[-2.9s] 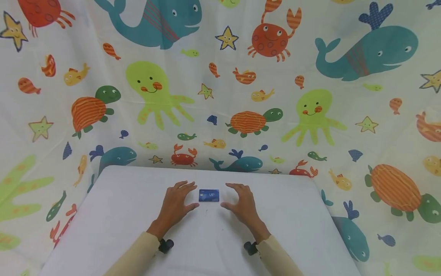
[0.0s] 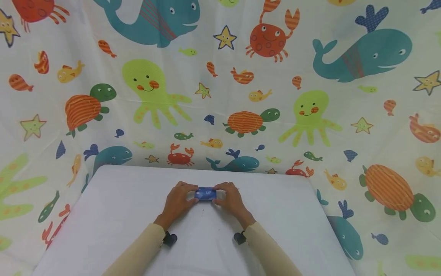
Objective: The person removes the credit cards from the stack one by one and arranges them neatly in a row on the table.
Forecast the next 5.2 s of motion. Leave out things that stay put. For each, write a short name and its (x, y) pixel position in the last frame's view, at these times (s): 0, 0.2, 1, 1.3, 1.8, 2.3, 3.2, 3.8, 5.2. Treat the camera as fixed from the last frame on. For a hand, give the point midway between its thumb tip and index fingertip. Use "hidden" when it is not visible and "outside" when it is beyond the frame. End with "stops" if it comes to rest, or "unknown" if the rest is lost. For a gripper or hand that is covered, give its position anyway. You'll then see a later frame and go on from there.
dark blue VIP card: (205, 194) (205, 194) (198, 199) (194, 201) (187, 205) (182, 207) (174, 211) (167, 212) (150, 217)
left hand: (194, 194) (193, 195) (185, 200) (181, 202) (174, 206) (169, 208) (159, 212) (152, 214) (134, 220)
right hand: (208, 194) (207, 195) (201, 200) (197, 202) (190, 206) (186, 208) (177, 212) (170, 213) (153, 218)

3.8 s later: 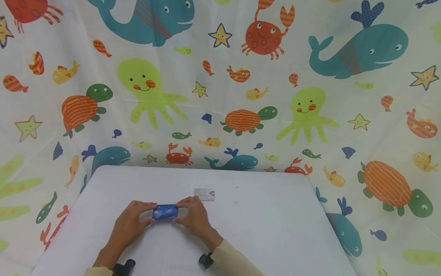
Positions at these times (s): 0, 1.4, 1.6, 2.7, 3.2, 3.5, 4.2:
dark blue VIP card: (165, 212) (150, 217) (148, 218) (139, 228) (139, 229) stops
left hand: (150, 213) (132, 220) (130, 221) (120, 228) (120, 229) (120, 229) (124, 224)
right hand: (168, 213) (151, 218) (149, 219) (139, 227) (139, 228) (139, 228) (144, 225)

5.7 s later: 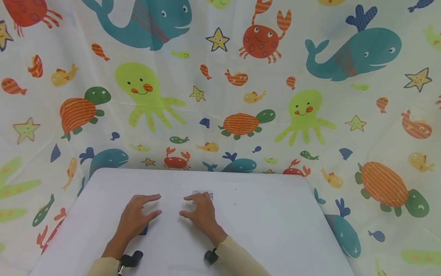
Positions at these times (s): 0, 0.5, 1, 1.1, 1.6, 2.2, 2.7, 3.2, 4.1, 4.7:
left hand: (155, 204) (161, 202) (169, 202) (169, 202) (173, 201) (178, 201) (182, 201) (186, 199) (192, 197) (192, 198)
right hand: (177, 204) (185, 203) (191, 201) (193, 201) (200, 199) (205, 199) stops

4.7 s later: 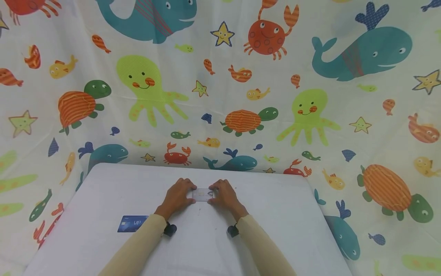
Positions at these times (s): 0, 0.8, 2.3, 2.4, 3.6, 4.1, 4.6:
silver-white card: (203, 195) (201, 193) (195, 203) (194, 204) (182, 213) (177, 216) (172, 218)
left hand: (192, 195) (191, 194) (183, 204) (182, 205) (170, 214) (164, 217) (159, 220)
right hand: (204, 195) (204, 194) (197, 204) (196, 205) (185, 213) (179, 216) (174, 218)

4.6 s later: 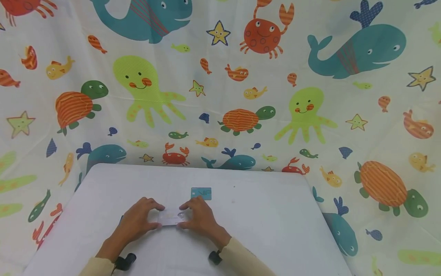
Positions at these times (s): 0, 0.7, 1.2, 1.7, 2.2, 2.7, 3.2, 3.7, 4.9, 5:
left hand: (158, 219) (155, 222) (153, 224) (154, 224) (156, 221) (162, 214) (168, 209) (174, 206) (182, 198) (183, 197)
right hand: (173, 218) (170, 221) (168, 223) (169, 222) (171, 221) (177, 214) (182, 210) (186, 207) (199, 198) (200, 197)

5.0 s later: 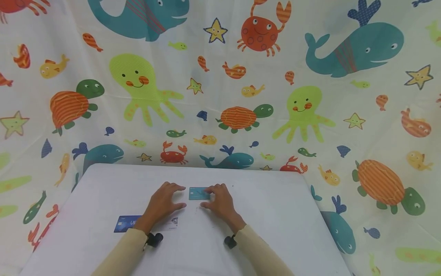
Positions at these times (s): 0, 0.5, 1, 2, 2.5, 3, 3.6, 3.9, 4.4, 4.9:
teal card: (199, 193) (199, 193) (200, 193) (199, 192) (199, 191) (199, 193) (199, 197) (199, 200) (198, 205) (197, 210)
left hand: (181, 197) (183, 196) (186, 195) (188, 192) (188, 192) (188, 194) (188, 199) (188, 202) (187, 207) (186, 213)
right hand: (198, 198) (201, 195) (203, 193) (201, 191) (201, 191) (201, 193) (200, 198) (201, 201) (201, 206) (200, 211)

